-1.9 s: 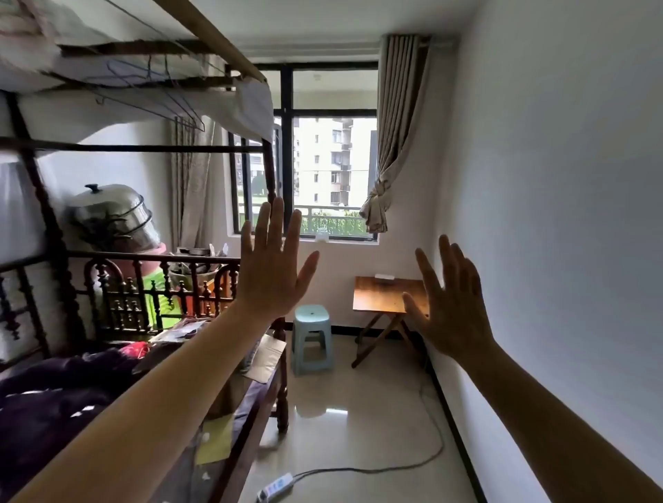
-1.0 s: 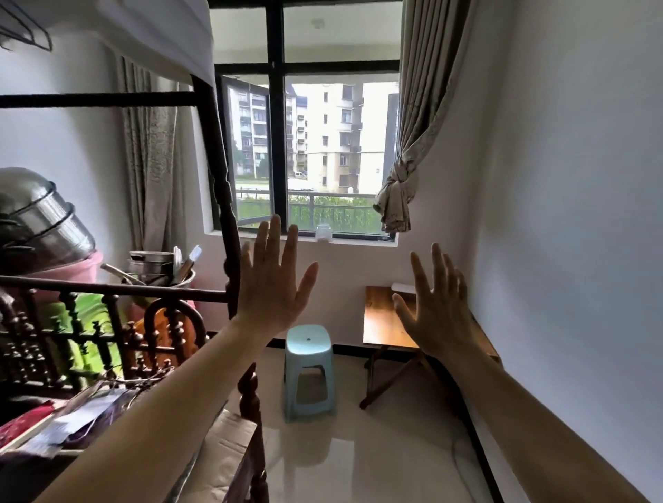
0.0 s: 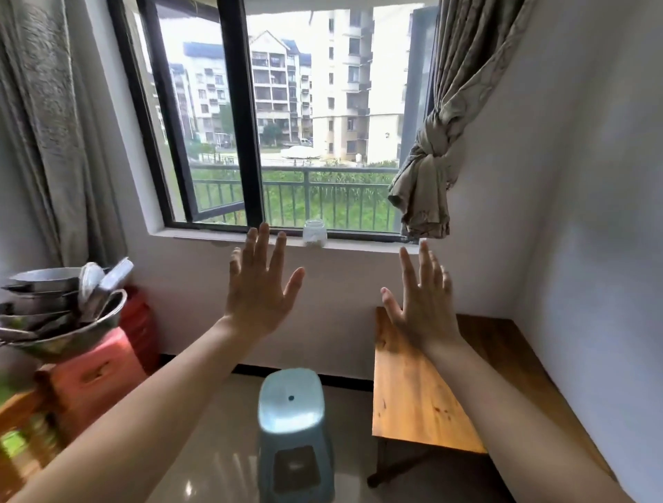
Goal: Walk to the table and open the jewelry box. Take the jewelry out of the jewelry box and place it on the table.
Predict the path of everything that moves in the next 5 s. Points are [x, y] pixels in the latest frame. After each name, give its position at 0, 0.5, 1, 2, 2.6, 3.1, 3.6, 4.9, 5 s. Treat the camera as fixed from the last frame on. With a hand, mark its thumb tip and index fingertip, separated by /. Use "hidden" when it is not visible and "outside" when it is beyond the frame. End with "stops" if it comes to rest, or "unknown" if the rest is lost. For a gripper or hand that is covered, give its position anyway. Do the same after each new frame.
clear jewelry box with white lid: [432, 318] [432, 318] [432, 318] [432, 318] [433, 315] [417, 328] [410, 324] [411, 318] [410, 317]
left hand: [300, 268]/[278, 231] [347, 243]/[340, 224] [409, 247]/[405, 232] [442, 291]/[443, 288] [428, 312]/[429, 311] [405, 333]/[418, 323] [400, 325]/[412, 319] [403, 315]/[408, 315] [403, 315]/[408, 315]
right hand: [383, 294]/[405, 250] [398, 265]/[414, 237] [451, 270]/[471, 253] [467, 306]/[486, 306] [440, 324]/[449, 322] [417, 338]/[430, 337] [408, 340]/[428, 333] [419, 325]/[423, 322] [419, 324]/[422, 324]

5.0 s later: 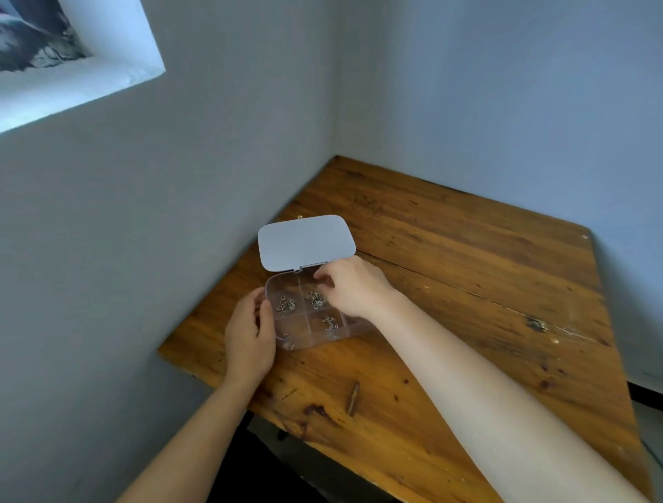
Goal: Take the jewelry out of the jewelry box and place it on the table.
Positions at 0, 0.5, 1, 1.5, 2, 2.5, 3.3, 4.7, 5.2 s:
silver necklace with round white pendant: [285, 305] [285, 305] [290, 303] [349, 305] [424, 306] [409, 362] hidden [413, 369] [413, 369]
chunky silver chain: [315, 299] [320, 295] [324, 292] [382, 275] [464, 313] [473, 366] [486, 384] stops
thin necklace with pale pendant: [285, 340] [285, 340] [285, 340] [285, 340] [285, 340] [285, 340] hidden [348, 300] [562, 268]
thin silver necklace: [330, 324] [330, 324] [330, 324] [330, 324] [330, 324] [330, 324] hidden [410, 304] [628, 345]
left hand: [264, 301]/[268, 289] [265, 300]/[270, 286] [278, 294]/[281, 294] [292, 286]/[290, 288] [411, 272]/[410, 280] [397, 356]/[398, 344] [295, 340]/[298, 342] [355, 266]/[360, 256] [539, 235]/[544, 221]
right hand: [321, 283]/[316, 274] [314, 295]/[320, 288] [323, 277]/[325, 280] [387, 263]/[384, 263] [467, 302]/[466, 303] [461, 363]/[462, 356] [352, 330]/[326, 311] [422, 276]/[425, 275] [634, 299]/[642, 293]

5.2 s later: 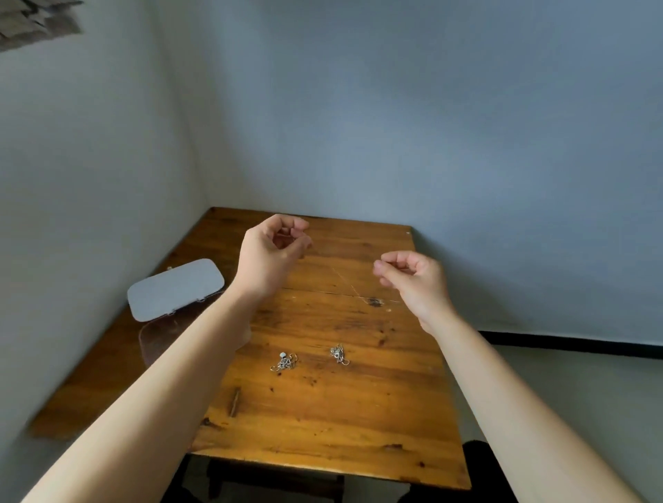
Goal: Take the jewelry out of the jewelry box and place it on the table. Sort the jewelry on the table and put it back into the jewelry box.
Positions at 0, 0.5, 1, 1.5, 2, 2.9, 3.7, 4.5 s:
thin necklace with pale pendant: [310, 254] [323, 347] [323, 346] hidden hidden hidden [316, 349] [316, 349]
thin silver necklace: [368, 290] [395, 338] [372, 351] [378, 352] stops
gold necklace with red pendant: [223, 318] [223, 318] [223, 318] [223, 318] [222, 315] [219, 309] [316, 342] [343, 402]
left hand: [305, 238]/[305, 229] [312, 343]/[314, 336] [316, 350]/[320, 341] [194, 338]/[188, 331] [187, 346]/[186, 347] [187, 344]/[188, 343] [210, 345]/[208, 336] [283, 375]/[274, 350]
right hand: [378, 263]/[380, 259] [391, 315]/[393, 310] [368, 351]/[368, 341] [261, 329]/[251, 313] [223, 317]/[219, 315] [214, 301]/[214, 299] [322, 307]/[321, 308] [351, 362]/[352, 348]

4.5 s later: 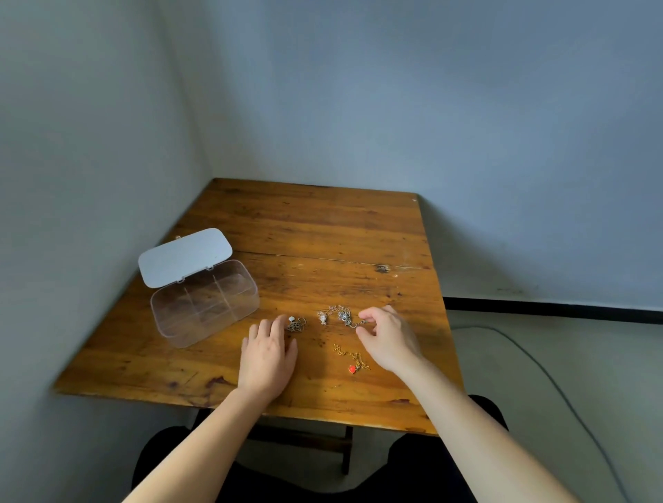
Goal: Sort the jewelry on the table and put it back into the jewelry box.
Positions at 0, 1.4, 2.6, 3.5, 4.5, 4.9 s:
silver necklace with round white pendant: [295, 325] [187, 259] [216, 315] stops
chunky silver chain: [346, 316] [233, 262] [233, 305] [239, 303] stops
thin necklace with pale pendant: [323, 317] [323, 317] [323, 317] [323, 317] [335, 307] [327, 315]
thin silver necklace: [385, 314] [385, 314] [385, 314] [385, 314] [367, 321] [369, 323]
left hand: [293, 337]/[283, 315] [153, 214]/[158, 213] [202, 298]/[211, 294] [208, 310]/[212, 316] [323, 320]/[324, 319] [305, 315]/[307, 316]
right hand: [359, 325]/[359, 312] [240, 229]/[238, 229] [241, 296]/[241, 301] [270, 294]/[259, 287] [383, 322]/[383, 321] [388, 313]/[387, 314]

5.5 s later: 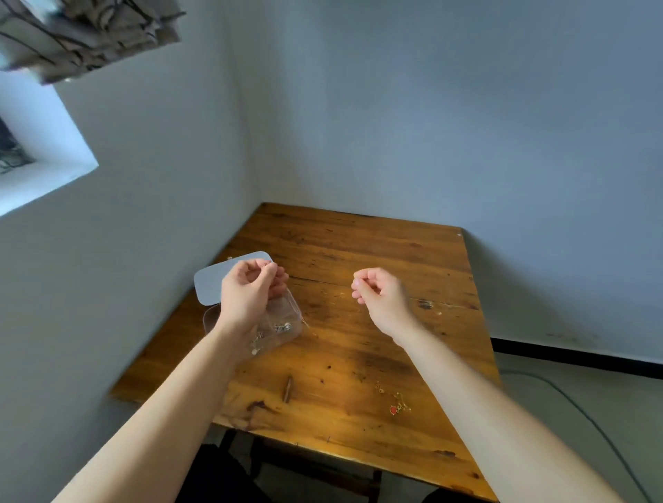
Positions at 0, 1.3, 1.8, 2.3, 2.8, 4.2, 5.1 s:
thin necklace with pale pendant: [295, 309] [204, 282] [220, 319] [222, 323] stops
thin silver necklace: [353, 294] [253, 318] stops
gold necklace with red pendant: [397, 404] [397, 404] [397, 404] [397, 404] [397, 404] [417, 257] hidden
left hand: [271, 264]/[272, 266] [177, 240]/[177, 242] [218, 299]/[217, 299] [227, 312]/[222, 309] [335, 371]/[341, 356] [354, 313]/[356, 303] [323, 292]/[332, 285]
right hand: [359, 280]/[354, 277] [252, 304]/[246, 300] [257, 314]/[251, 307] [288, 311]/[283, 304] [388, 381]/[400, 358] [426, 241]/[428, 234] [379, 272]/[376, 266]

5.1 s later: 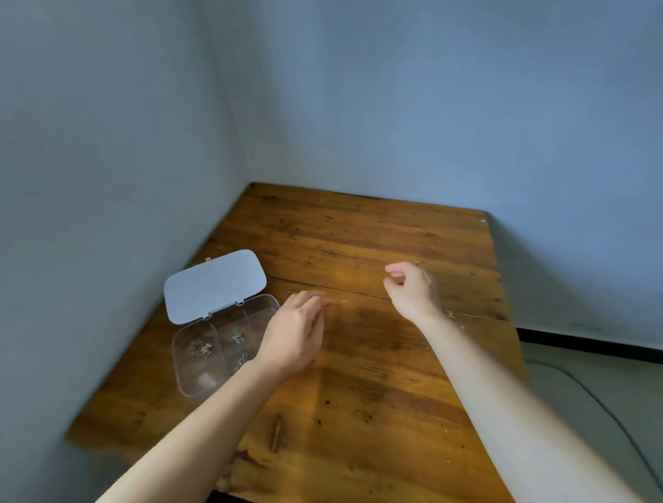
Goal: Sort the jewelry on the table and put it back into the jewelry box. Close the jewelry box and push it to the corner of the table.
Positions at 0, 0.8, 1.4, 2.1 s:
clear jewelry box with white lid: [225, 327] [229, 328] [234, 349] [175, 309]
left hand: [319, 310]/[330, 299] [164, 286]/[157, 278] [174, 387]/[184, 364] [159, 339]/[122, 331]
right hand: [388, 277]/[385, 268] [290, 329]/[287, 336] [301, 334]/[301, 332] [218, 291]/[230, 271]

